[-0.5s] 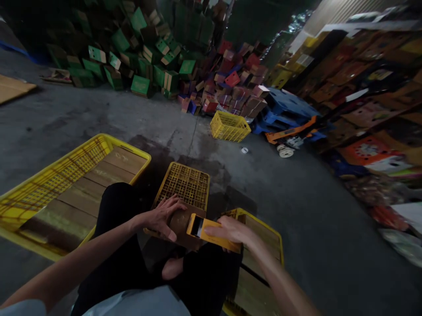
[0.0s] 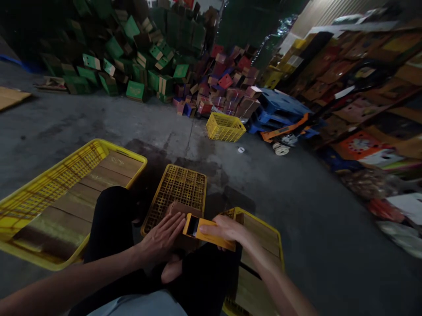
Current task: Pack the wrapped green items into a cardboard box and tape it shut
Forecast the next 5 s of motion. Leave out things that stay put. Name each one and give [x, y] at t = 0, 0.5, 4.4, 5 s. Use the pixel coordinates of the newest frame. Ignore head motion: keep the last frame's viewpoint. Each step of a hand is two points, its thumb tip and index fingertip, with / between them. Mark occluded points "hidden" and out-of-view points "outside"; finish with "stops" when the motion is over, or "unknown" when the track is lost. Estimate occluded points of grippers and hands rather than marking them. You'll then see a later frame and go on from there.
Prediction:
orange tape dispenser: [209, 232] [217, 236] hidden [186, 223]
left hand: [178, 252]/[187, 220] [180, 251]/[188, 220] [157, 223]/[166, 201] [158, 222]/[168, 203]
right hand: [202, 229]/[213, 237] [212, 234]/[224, 242] unknown

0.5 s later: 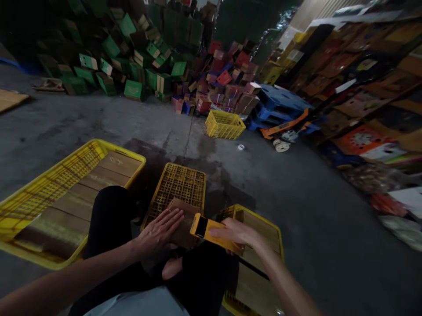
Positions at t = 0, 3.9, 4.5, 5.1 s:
orange tape dispenser: [216, 233] hidden [185, 222] [187, 222]
left hand: [179, 249]/[186, 218] [156, 222]/[165, 200] [157, 221]/[168, 202] [170, 235]/[174, 207]

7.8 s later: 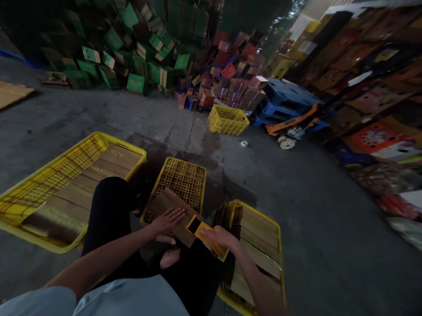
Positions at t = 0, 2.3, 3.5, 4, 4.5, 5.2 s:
orange tape dispenser: [207, 237] hidden hidden [202, 239] [227, 252] [194, 212]
small brown cardboard box: [175, 217] [172, 206] [172, 206] [172, 205] [183, 220] [171, 215]
left hand: [178, 239]/[185, 216] [174, 238]/[188, 217] [179, 245]/[192, 223] [159, 181]/[158, 184] [164, 193]/[168, 197] [169, 208]/[180, 189]

